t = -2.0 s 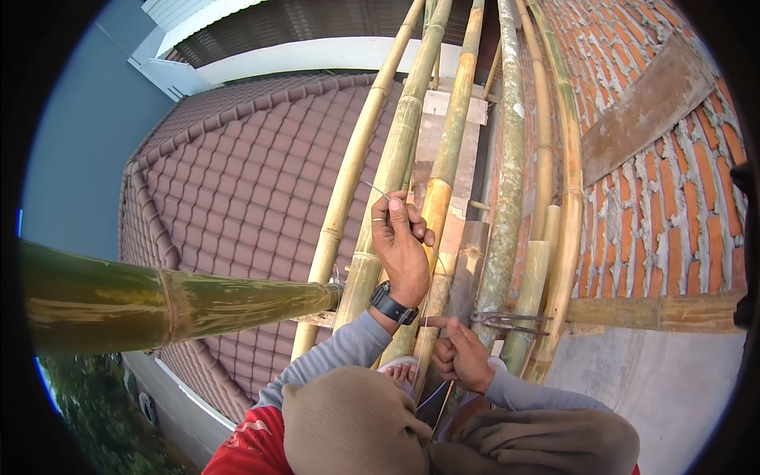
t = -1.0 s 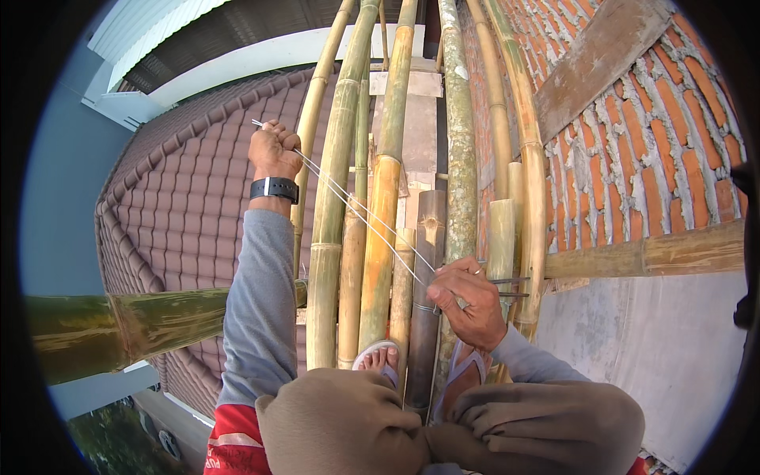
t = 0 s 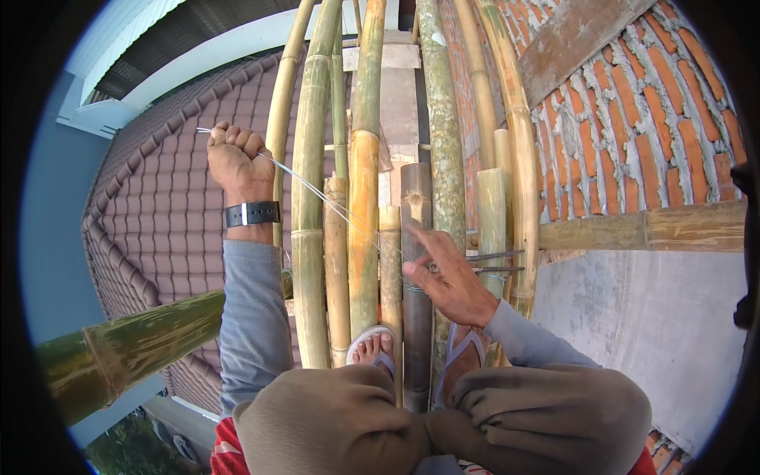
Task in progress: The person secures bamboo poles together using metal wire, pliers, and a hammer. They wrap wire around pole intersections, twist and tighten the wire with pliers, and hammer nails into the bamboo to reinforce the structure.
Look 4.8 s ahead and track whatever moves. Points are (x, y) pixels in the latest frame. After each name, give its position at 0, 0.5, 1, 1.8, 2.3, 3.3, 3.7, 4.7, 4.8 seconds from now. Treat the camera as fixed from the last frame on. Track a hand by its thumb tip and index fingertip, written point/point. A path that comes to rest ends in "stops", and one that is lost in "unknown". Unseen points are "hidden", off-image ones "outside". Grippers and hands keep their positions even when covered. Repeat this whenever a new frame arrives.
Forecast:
thin silver wire: (327, 202) (333, 220) (333, 261) (319, 231) (428, 223) (322, 230) stops
long-handled metal pliers: (481, 262) (481, 262) (481, 262) (476, 248) (482, 224) (480, 241) (478, 238) (475, 246) (476, 246)
left hand: (217, 125)/(225, 122) (237, 149)/(247, 144) (428, 273)/(429, 256) (407, 225)/(404, 237) (428, 215)/(418, 229) (437, 244)/(435, 240) (430, 242)/(433, 232) (421, 246)/(429, 237) (422, 247)/(427, 238)
right hand: (413, 260)/(414, 230) (411, 279)/(424, 321) (439, 269)/(444, 266) (482, 286)/(475, 272) (497, 243)/(496, 207) (505, 245)/(506, 237) (502, 246)/(503, 236) (503, 254)/(501, 244) (502, 254)/(500, 245)

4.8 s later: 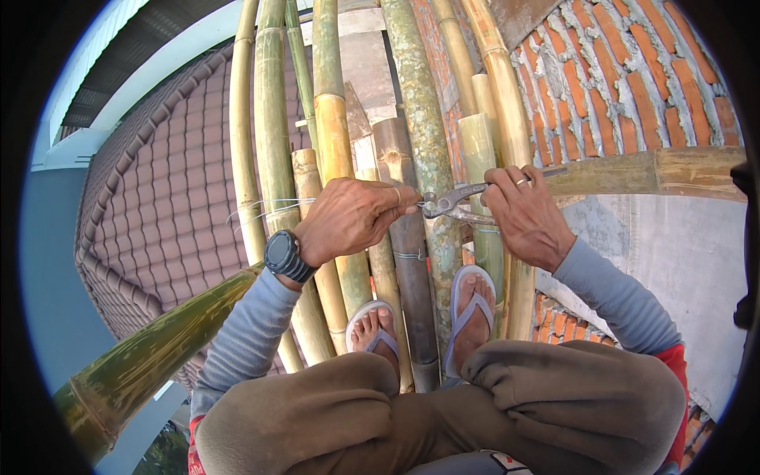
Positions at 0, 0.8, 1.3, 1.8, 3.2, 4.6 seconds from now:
thin silver wire: (289, 205) (294, 205) (404, 18) (381, 188) hidden hidden
left hand: (406, 210)/(410, 200) (414, 203)/(412, 190) (385, 42)/(399, 45) (304, 190)/(324, 188) (372, 275)/(377, 263) (409, 308)/(411, 292)
right hand: (498, 208)/(494, 197) (500, 214)/(493, 200) (450, 221)/(451, 170) (474, 215)/(455, 194) (453, 292)/(456, 284) (416, 325)/(424, 325)

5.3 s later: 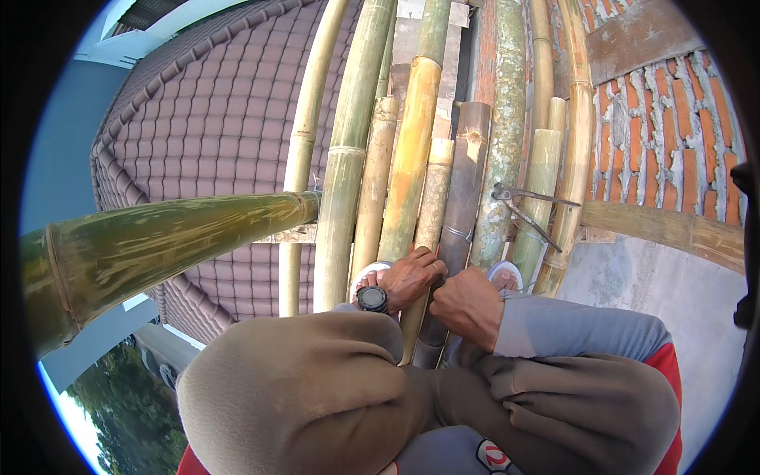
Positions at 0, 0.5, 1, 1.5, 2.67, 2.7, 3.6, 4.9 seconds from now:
left hand: (433, 280)/(441, 269) (430, 280)/(442, 265) (435, 272)/(445, 260) (426, 248)/(422, 226) (416, 204)/(409, 200) (416, 204)/(408, 201) (416, 200)/(407, 202) (421, 201)/(426, 190)
right hand: (449, 309)/(454, 310) (437, 291)/(443, 292) (441, 291)/(444, 293) (458, 287)/(462, 288) (448, 274)/(446, 268) (448, 273)/(446, 266) (443, 278)/(448, 273) (450, 278)/(438, 267)

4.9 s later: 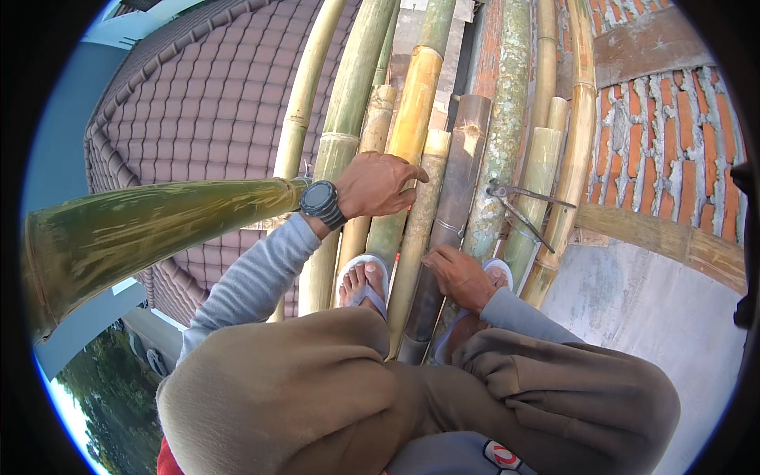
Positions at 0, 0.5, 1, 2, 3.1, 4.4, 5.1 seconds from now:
left hand: (413, 193)/(420, 181) (577, 422)/(595, 312) (296, 348)/(341, 353) (390, 222)/(393, 213) (389, 225)/(392, 218) (384, 215)/(388, 216) (378, 219)/(388, 217)
right hand: (440, 273)/(428, 261) (438, 274)/(428, 262) (436, 271)/(429, 262) (425, 270)/(427, 265) stops

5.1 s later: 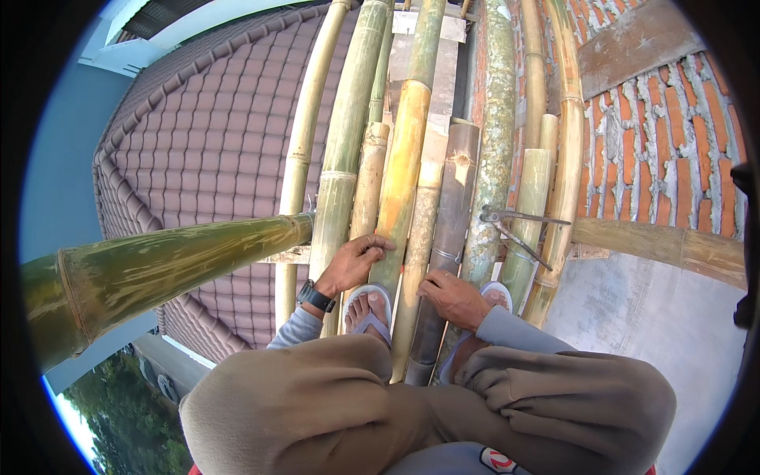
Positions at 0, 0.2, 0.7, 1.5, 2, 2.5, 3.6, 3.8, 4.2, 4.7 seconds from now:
left hand: (379, 250)/(389, 248) (377, 250)/(387, 250) (377, 252)/(383, 255) (390, 258)/(387, 255) (394, 250)/(389, 250) (393, 243)/(383, 243) (401, 230)/(399, 230) (403, 225)/(403, 228) (406, 219)/(398, 220) (394, 225)/(401, 225)

